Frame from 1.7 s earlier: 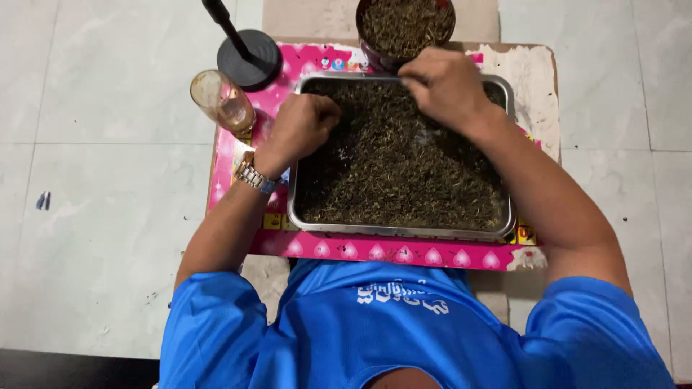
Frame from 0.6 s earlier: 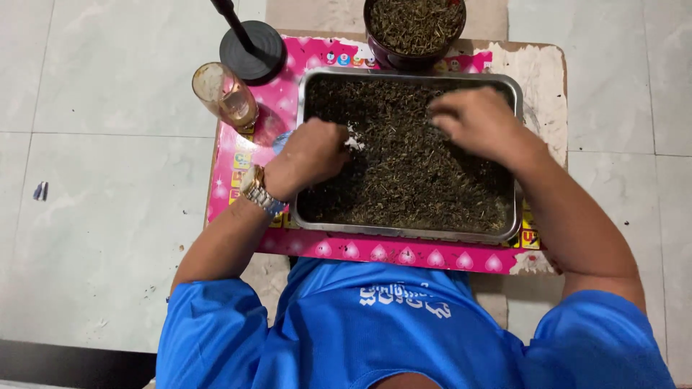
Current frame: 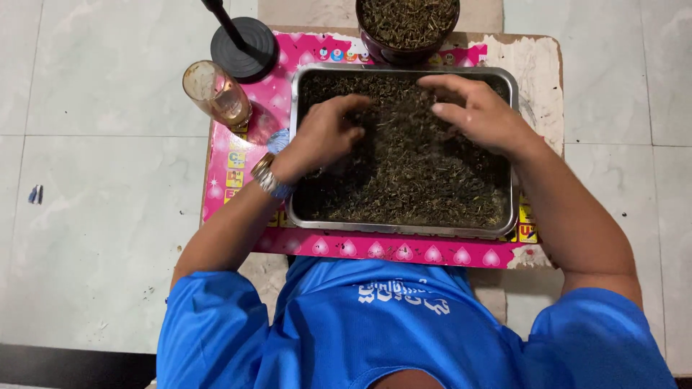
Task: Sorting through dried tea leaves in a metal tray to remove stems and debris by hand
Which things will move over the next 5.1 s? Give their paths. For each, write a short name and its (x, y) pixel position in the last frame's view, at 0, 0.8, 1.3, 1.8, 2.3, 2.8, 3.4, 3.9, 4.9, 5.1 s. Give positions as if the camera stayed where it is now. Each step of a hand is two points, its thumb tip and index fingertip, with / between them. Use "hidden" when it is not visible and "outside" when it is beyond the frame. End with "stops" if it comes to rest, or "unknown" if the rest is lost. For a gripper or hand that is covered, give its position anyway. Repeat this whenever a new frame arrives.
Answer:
left hand: (363, 133)/(376, 107) (362, 128)/(364, 134) (364, 134)/(361, 129) (348, 111)/(353, 113) (399, 21)/(394, 38) (320, 129)/(316, 139) (321, 147)/(317, 155) (398, 129)/(396, 127) (407, 119)/(406, 123) (409, 119)/(410, 118)
right hand: (432, 114)/(417, 87) (412, 120)/(411, 114) (407, 115)/(403, 108) (405, 120)/(410, 116) (406, 129)/(401, 114) (414, 139)/(409, 124) (410, 143)/(409, 131) (408, 123)/(402, 123) (404, 129)/(400, 117) (407, 125)/(402, 115)

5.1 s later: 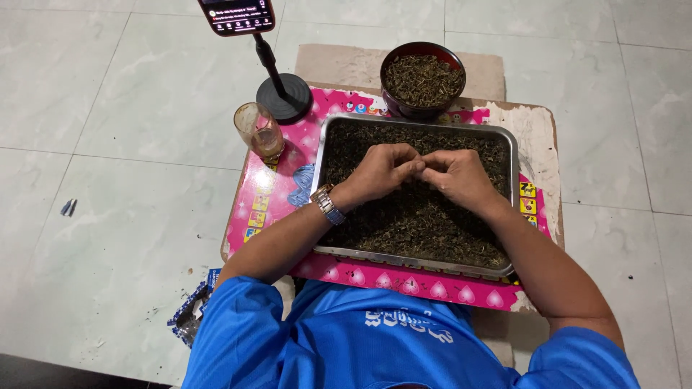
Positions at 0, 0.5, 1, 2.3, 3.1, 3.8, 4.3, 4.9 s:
left hand: (421, 163)/(421, 163) (420, 154)/(424, 137) (367, 163)/(371, 160) (345, 172)/(350, 167) (357, 164)/(362, 160) (381, 167)/(382, 166) (394, 153)/(397, 151) (380, 137)/(388, 136)
right hand: (418, 169)/(415, 161) (429, 155)/(427, 153) (440, 81)/(438, 70) (422, 172)/(418, 160) (438, 158)/(429, 146) (423, 176)/(423, 170) (422, 165)/(426, 166) (443, 119)/(438, 118)

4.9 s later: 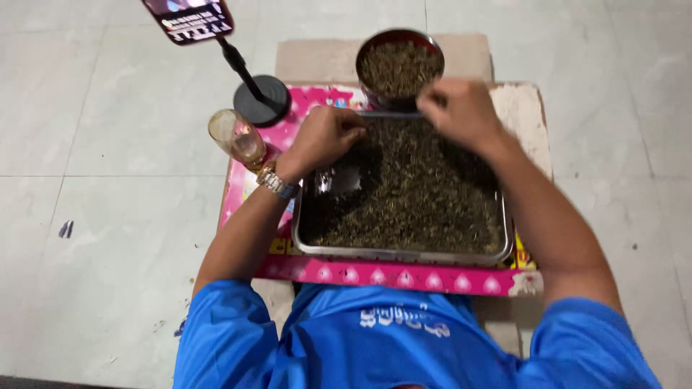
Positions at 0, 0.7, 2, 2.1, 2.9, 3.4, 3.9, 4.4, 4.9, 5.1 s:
left hand: (361, 129)/(369, 127) (394, 161)/(399, 159) (374, 145)/(377, 139) (370, 141)/(370, 136) (350, 171)/(355, 158) (364, 173)/(364, 166) (367, 171)/(370, 161) (366, 171)/(370, 161) (367, 165)/(368, 159) (363, 170)/(363, 161)
right hand: (424, 103)/(419, 103) (413, 155)/(412, 153) (388, 124)/(388, 127) (398, 84)/(398, 87) (416, 171)/(412, 155) (385, 172)/(385, 169) (406, 114)/(404, 111) (414, 57)/(413, 55) (382, 168)/(386, 161) (386, 170)/(387, 163)

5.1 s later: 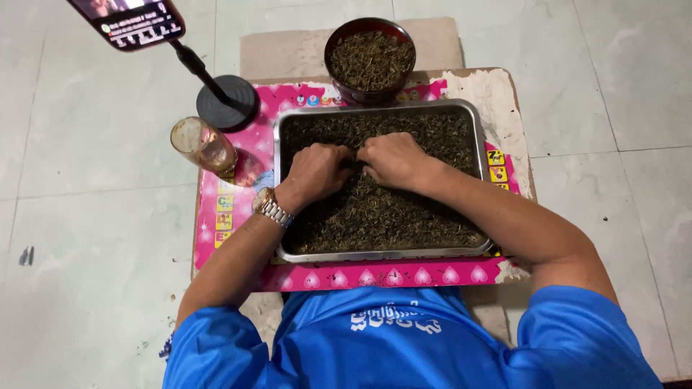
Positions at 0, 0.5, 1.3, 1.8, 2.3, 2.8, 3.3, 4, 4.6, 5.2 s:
left hand: (344, 170)/(343, 161) (337, 164)/(337, 158) (338, 164)/(341, 157) (354, 179)/(360, 171) (334, 152)/(341, 146) (334, 150)/(337, 147) (335, 151)/(339, 148) (335, 152)/(340, 149) (336, 156)/(342, 151) (332, 156)/(333, 152)
right hand: (367, 168)/(368, 160) (370, 155)/(367, 151) (371, 164)/(371, 162) (366, 160)/(358, 153) (374, 159)/(363, 152) (351, 174)/(355, 161) (357, 170)/(358, 167) (381, 64)/(385, 70) (375, 137)/(373, 133) (357, 144)/(359, 140)

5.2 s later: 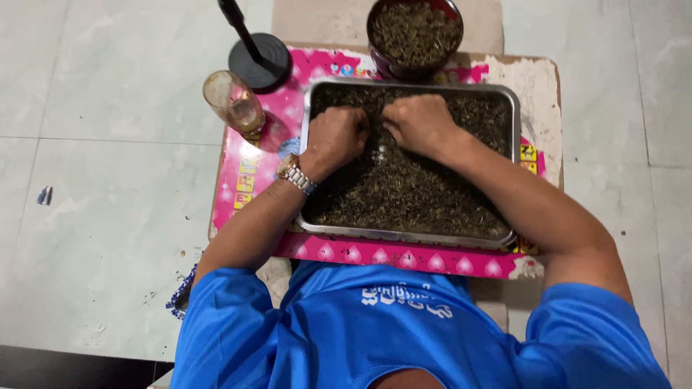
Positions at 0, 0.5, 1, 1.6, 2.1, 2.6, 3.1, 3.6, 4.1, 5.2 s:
left hand: (361, 133)/(362, 129) (380, 158)/(380, 146) (384, 164)/(377, 149) (383, 160)/(391, 146) (368, 116)/(370, 109) (373, 135)/(375, 128) stops
right hand: (388, 123)/(392, 119) (404, 151)/(410, 147) (415, 153)/(421, 152) (402, 157)/(403, 157) (421, 124)/(422, 121) (402, 123)/(400, 117) (403, 121)/(403, 116) (436, 2)/(432, 21) outside/(444, 366) (397, 152)/(405, 148)

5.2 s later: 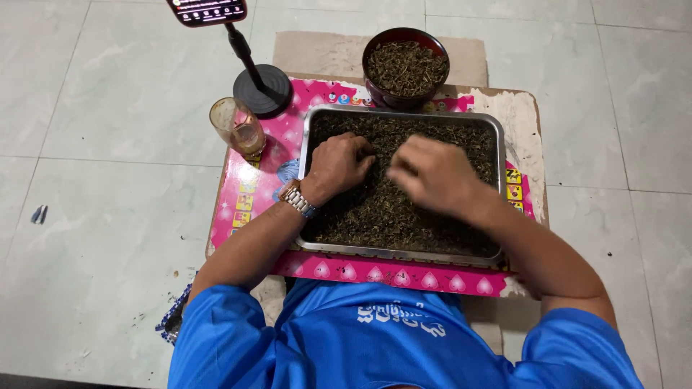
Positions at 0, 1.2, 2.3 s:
left hand: (370, 160)/(369, 153) (378, 176)/(378, 170) (396, 190)/(395, 171)
right hand: (391, 175)/(399, 171) (394, 174)/(396, 170) (393, 171)/(389, 155)

